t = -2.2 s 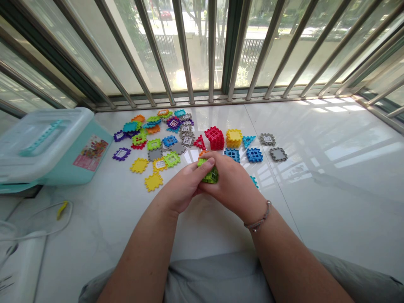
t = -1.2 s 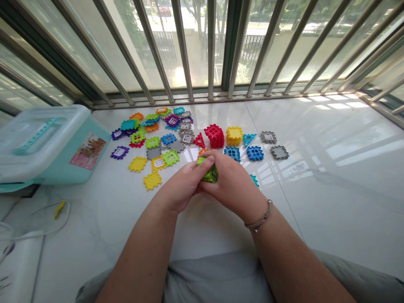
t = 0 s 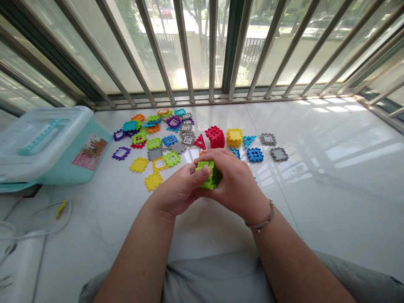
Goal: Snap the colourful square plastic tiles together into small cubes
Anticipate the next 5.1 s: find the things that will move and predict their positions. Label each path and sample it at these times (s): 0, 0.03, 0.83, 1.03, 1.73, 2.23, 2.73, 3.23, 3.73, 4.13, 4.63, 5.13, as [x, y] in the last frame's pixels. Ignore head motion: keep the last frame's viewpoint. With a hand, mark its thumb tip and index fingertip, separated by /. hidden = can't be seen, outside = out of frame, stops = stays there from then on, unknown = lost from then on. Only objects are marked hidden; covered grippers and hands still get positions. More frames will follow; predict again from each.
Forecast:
stack of lime green tiles: [208, 175] [208, 175] [195, 164] [203, 173] [213, 162] [119, 139] [148, 143] [205, 167] [205, 164] [175, 162] [176, 169] [175, 168]
left hand: [210, 165]/[219, 168] [211, 166]/[219, 168] [186, 150]/[202, 152] [212, 164]/[215, 163] [218, 164]/[216, 157] [124, 138]/[123, 138] [155, 143]/[148, 145] [208, 167]/[206, 164] [211, 165]/[205, 158] [180, 163]/[169, 158] [177, 170]/[171, 167] [181, 163]/[177, 160]
right hand: [196, 182]/[195, 167] [195, 183]/[195, 167] [212, 170]/[229, 128] [191, 187]/[190, 160] [208, 168]/[208, 153] [215, 155]/[230, 136] [225, 150]/[224, 149] [201, 172]/[196, 154] [203, 171]/[199, 151] [201, 169]/[199, 153] [203, 168]/[201, 164] [202, 169]/[200, 168]

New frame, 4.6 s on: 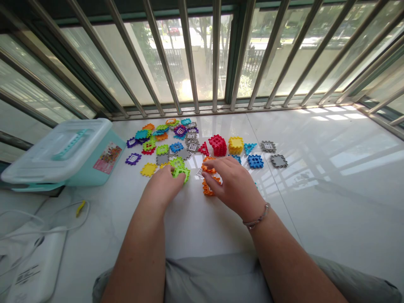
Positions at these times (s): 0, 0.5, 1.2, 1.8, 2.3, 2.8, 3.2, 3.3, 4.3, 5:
lime green window tile: [177, 162] [177, 161] [178, 160] [178, 159] [180, 157] [181, 154] [180, 152] [181, 152] [242, 149] [261, 182]
left hand: [182, 175]/[176, 172] [186, 168]/[182, 166] [183, 164]/[182, 165] [189, 163]/[186, 163] [188, 161]/[188, 161] [191, 163]/[187, 162] [195, 163]/[190, 164] [196, 163]/[190, 164] [212, 167]/[219, 163] [175, 155]/[176, 156]
right hand: [205, 173]/[203, 169] [204, 174]/[203, 173] [209, 170]/[207, 169] [209, 170]/[207, 169] [209, 170]/[206, 169] [209, 169]/[207, 170] [208, 170]/[207, 170] [208, 170]/[207, 170] [249, 154]/[250, 147] [259, 194]/[251, 175]

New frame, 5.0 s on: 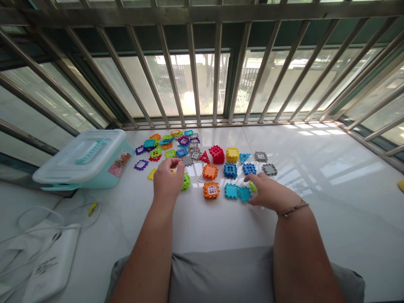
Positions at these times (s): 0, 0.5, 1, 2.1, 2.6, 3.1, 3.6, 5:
stack of lime green tiles: [186, 181] [186, 181] [186, 181] [186, 181] [186, 182] [188, 183] [189, 178] [208, 178]
turquoise square tile: [245, 194] [248, 189] [231, 188] [225, 192] [225, 192] [225, 192] [225, 192] hidden
left hand: [180, 163]/[180, 163] [179, 162]/[179, 162] [179, 161]/[180, 163] [196, 188]/[187, 171] [190, 191]/[186, 177] [192, 190]/[186, 183] [194, 183]/[187, 180] [213, 185]/[212, 169]
right hand: [252, 199]/[245, 182] [250, 192]/[247, 187] [239, 181]/[235, 182] [223, 171]/[223, 173] [221, 172]/[220, 175] [219, 174]/[218, 175] [219, 174]/[218, 176] [207, 171]/[201, 170]

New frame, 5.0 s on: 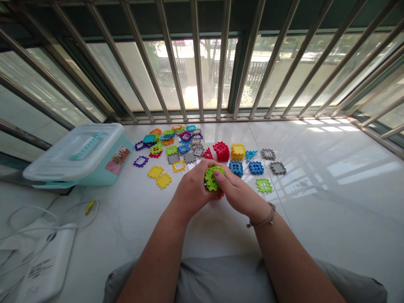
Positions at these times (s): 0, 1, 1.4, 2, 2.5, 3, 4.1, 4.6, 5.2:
stack of lime green tiles: [214, 178] [213, 179] [217, 176] [222, 180] stops
left hand: [218, 184]/[218, 167] [234, 192]/[221, 164] [222, 178]/[221, 165] [225, 183]/[229, 170] [227, 185]/[231, 171] [222, 182]/[227, 169] [224, 184]/[228, 171] [222, 184]/[227, 170] [223, 187]/[226, 170]
right hand: [214, 170]/[206, 168] [219, 167]/[206, 173] [207, 182]/[205, 175] [205, 187]/[203, 176] [204, 189]/[200, 181] [209, 187]/[206, 182] [205, 192]/[207, 185] [206, 190]/[206, 184] [206, 185]/[204, 182]

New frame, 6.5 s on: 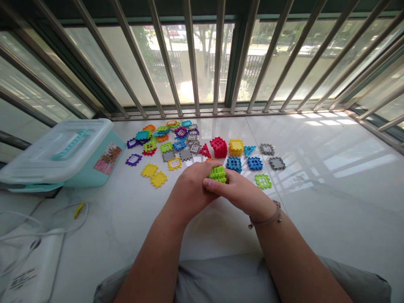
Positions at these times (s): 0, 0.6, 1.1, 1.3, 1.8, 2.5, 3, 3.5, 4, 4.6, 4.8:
stack of lime green tiles: [217, 175] [218, 175] [218, 175] [218, 175] [217, 174] [217, 175] [231, 160] [250, 153] [231, 161] [227, 163] [227, 164]
left hand: [220, 185]/[222, 167] [220, 185]/[223, 166] [220, 185]/[223, 166] [220, 184]/[222, 166] [219, 185]/[222, 167] [218, 186]/[221, 167] [221, 179]/[220, 155] [219, 175]/[219, 158] [216, 175]/[219, 168] stops
right hand: [201, 182]/[201, 179] [202, 183]/[202, 180] [201, 183]/[201, 179] [201, 183]/[200, 179] [201, 181]/[201, 180] [201, 181]/[199, 178] [216, 161]/[215, 163] [240, 145]/[232, 150] [212, 164]/[222, 163] [210, 166]/[219, 162] [210, 167]/[218, 162]

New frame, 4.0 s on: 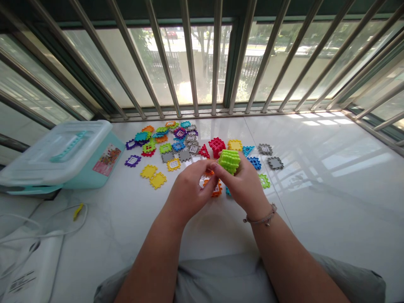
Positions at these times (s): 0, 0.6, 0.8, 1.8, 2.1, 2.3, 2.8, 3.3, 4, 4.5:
stack of lime green tiles: [229, 162] [226, 164] [225, 164] [225, 164] [225, 164] stops

